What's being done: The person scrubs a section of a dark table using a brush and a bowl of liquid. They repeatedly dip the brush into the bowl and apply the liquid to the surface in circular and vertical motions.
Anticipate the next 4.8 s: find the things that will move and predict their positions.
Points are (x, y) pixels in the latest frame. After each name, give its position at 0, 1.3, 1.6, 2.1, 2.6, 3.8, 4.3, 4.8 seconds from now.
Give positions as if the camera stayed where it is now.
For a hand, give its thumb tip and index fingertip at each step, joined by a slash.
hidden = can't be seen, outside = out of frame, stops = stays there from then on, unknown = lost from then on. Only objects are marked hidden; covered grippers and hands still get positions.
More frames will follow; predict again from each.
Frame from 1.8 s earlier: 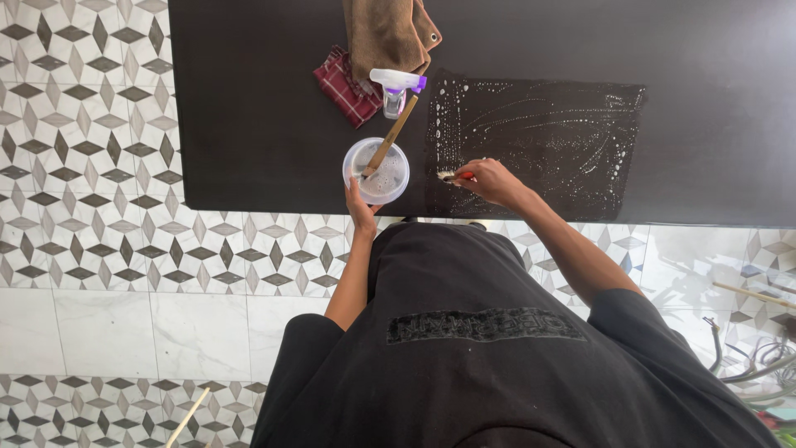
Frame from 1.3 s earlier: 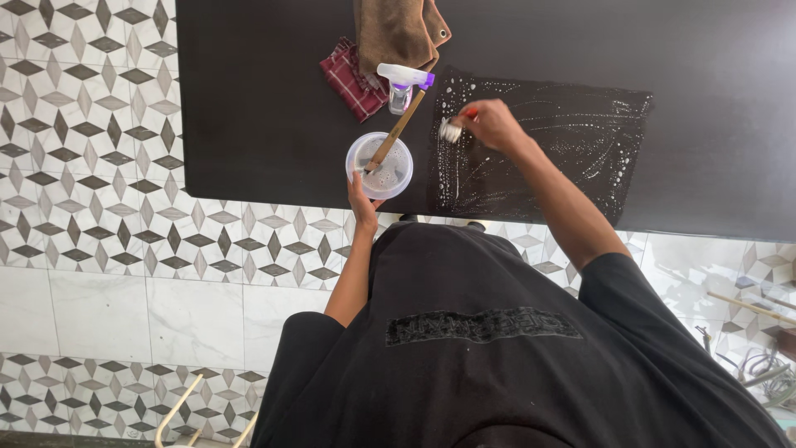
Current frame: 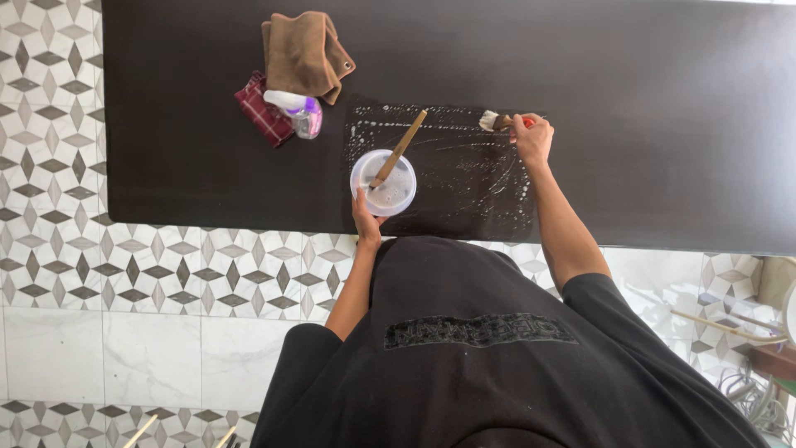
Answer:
red-handled paintbrush: (505, 122) (491, 209) (493, 148) (500, 137) (492, 209) (483, 197) (484, 167) (488, 101)
right hand: (516, 114)/(515, 119) (492, 207)/(489, 204) (494, 146)/(492, 143) (498, 150)/(495, 141) (492, 214)/(489, 210) (483, 209)/(483, 207) (483, 161)/(481, 159) (488, 104)/(486, 98)

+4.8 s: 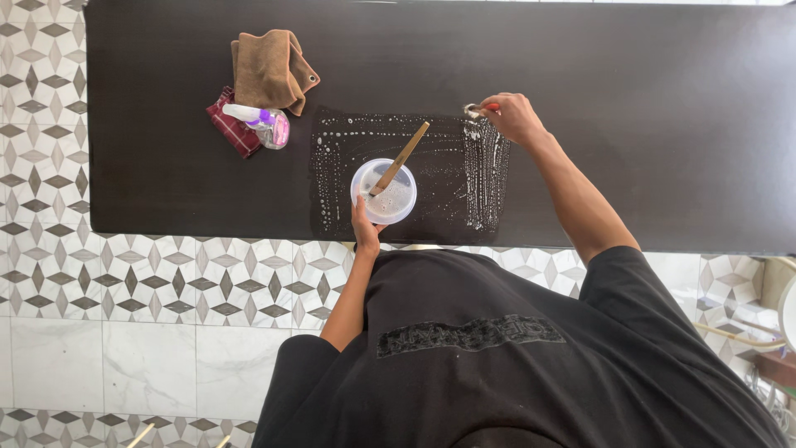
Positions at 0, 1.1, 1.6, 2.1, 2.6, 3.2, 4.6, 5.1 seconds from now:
red-handled paintbrush: (483, 109) (474, 182) (479, 114) (471, 226) (466, 180) (472, 126) (468, 118) (490, 154)
right hand: (483, 112)/(481, 107) (474, 175)/(472, 174) (481, 121)/(480, 116) (472, 235)/(469, 232) (467, 175)/(465, 175) (472, 135)/(471, 131) (465, 117)/(467, 113) (489, 163)/(486, 159)

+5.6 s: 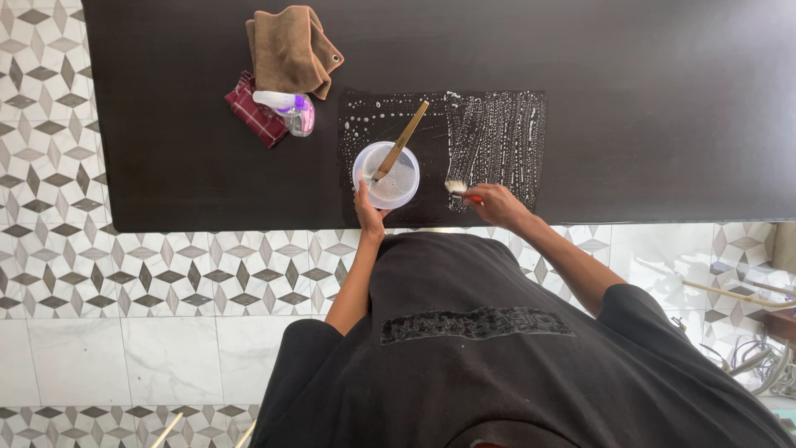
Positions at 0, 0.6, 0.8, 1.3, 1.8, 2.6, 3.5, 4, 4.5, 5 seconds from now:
clear plastic bowl: (386, 174) (374, 180) (374, 183) (374, 181) (374, 181) (374, 186) stops
red-handled paintbrush: (465, 193) (457, 158) (454, 129) (460, 110) (465, 208) (454, 110) (461, 217) (460, 145) (445, 122) (445, 210)
wooden-handled brush: (402, 141) (386, 143) (386, 145) (388, 145) (388, 146) (385, 150) (395, 155) (397, 160) (389, 156) (384, 152)
left hand: (359, 182)/(363, 172) (349, 189)/(353, 179) (349, 192)/(352, 182) (349, 191)/(352, 181) (349, 189)/(352, 179) (347, 195)/(349, 184) (351, 193)/(355, 184) (350, 195)/(355, 187) stops
right hand: (468, 203)/(464, 198) (455, 158)/(456, 157) (449, 129)/(453, 129) (460, 115)/(459, 111) (467, 217)/(463, 212) (450, 110)/(452, 107) (461, 227)/(458, 221) (461, 145)/(458, 144) (445, 130)/(442, 124) (447, 217)/(443, 213)

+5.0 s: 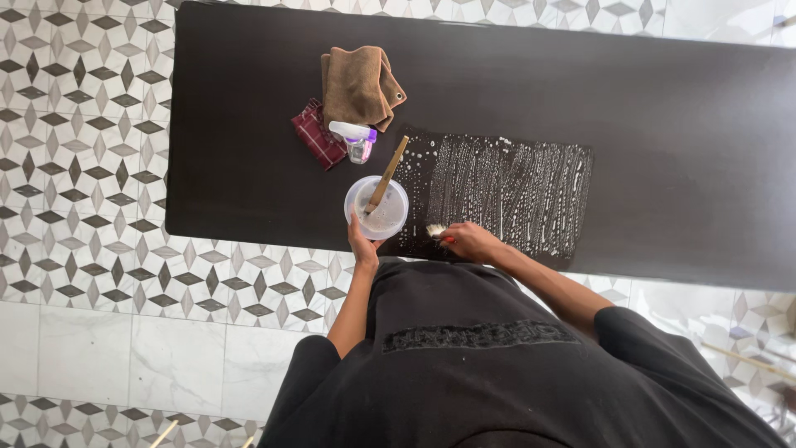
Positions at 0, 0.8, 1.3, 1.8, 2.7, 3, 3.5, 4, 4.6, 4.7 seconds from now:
red-handled paintbrush: (442, 235) (473, 225) (455, 136) (465, 152) (457, 213) (453, 159) (450, 117) (448, 221) (443, 200) (443, 183)
wooden-handled brush: (389, 173) (410, 185) (405, 177) (399, 173) (396, 170) (397, 176) stops
right hand: (443, 242)/(440, 237) (476, 219)/(474, 217) (454, 136)/(455, 133) (461, 163)/(460, 158) (456, 211)/(454, 213) (453, 155)/(454, 156) (450, 124)/(450, 123) (446, 231)/(444, 227) (439, 199)/(442, 199) (440, 181)/(442, 182)

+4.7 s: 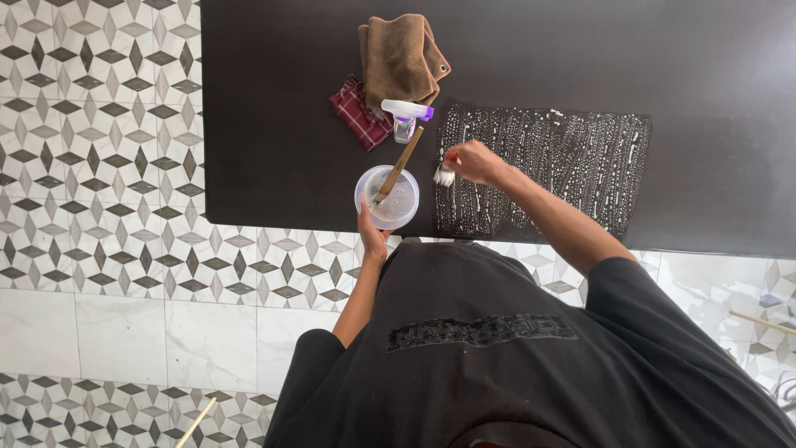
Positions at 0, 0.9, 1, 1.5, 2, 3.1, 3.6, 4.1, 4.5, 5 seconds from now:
red-handled paintbrush: (448, 167) (454, 104) (451, 106) (435, 108) (438, 114) (515, 122) (558, 125) (549, 137) (545, 166) (540, 209)
right hand: (444, 165)/(447, 166) (459, 94)/(457, 97) (457, 97)/(455, 100) (438, 103)/(441, 106) (445, 107)/(446, 110) (525, 116)/(524, 119) (569, 117)/(568, 121) (548, 150)/(543, 137) (543, 180)/(540, 169) (536, 222)/(538, 211)

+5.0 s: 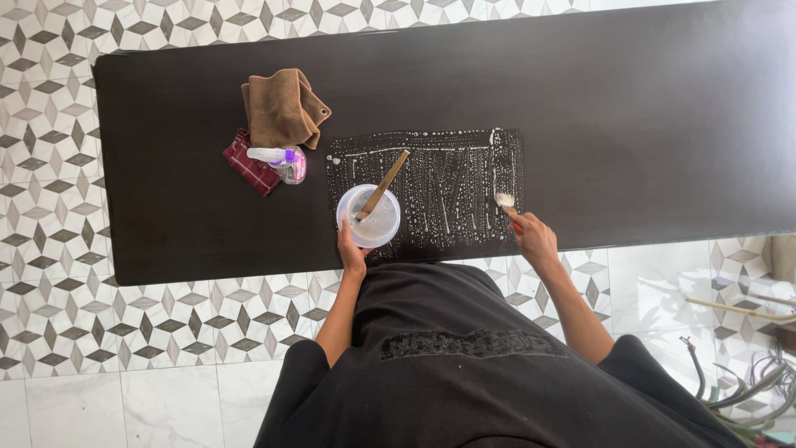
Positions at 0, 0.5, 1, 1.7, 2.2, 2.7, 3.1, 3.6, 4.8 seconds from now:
clear plastic bowl: (368, 215) (369, 216) (355, 227) (366, 218) (376, 208) (385, 204) (383, 205) (373, 202) (368, 214)
red-handled paintbrush: (511, 213) (526, 251) (442, 228) (429, 194) (465, 163) (489, 131) (474, 145) (456, 197) (464, 172)
wooden-handled brush: (383, 185) (386, 186) (370, 196) (382, 188) (393, 176) (397, 171) (394, 172) (386, 168) (370, 179)
left hand: (342, 221)/(346, 213) (343, 220)/(347, 212) (329, 233)/(333, 225) (339, 223)/(345, 214) (351, 213)/(355, 204) (360, 212)/(363, 205) (359, 214)/(362, 207) (348, 209)/(351, 200) (345, 227)/(347, 218)
right hand: (509, 225)/(509, 215) (521, 259)/(522, 247) (437, 234)/(441, 230) (436, 191)/(435, 191) (472, 161)/(471, 161) (492, 126)/(499, 128) (476, 157)/(473, 146) (459, 210)/(455, 203) (460, 173)/(458, 171)

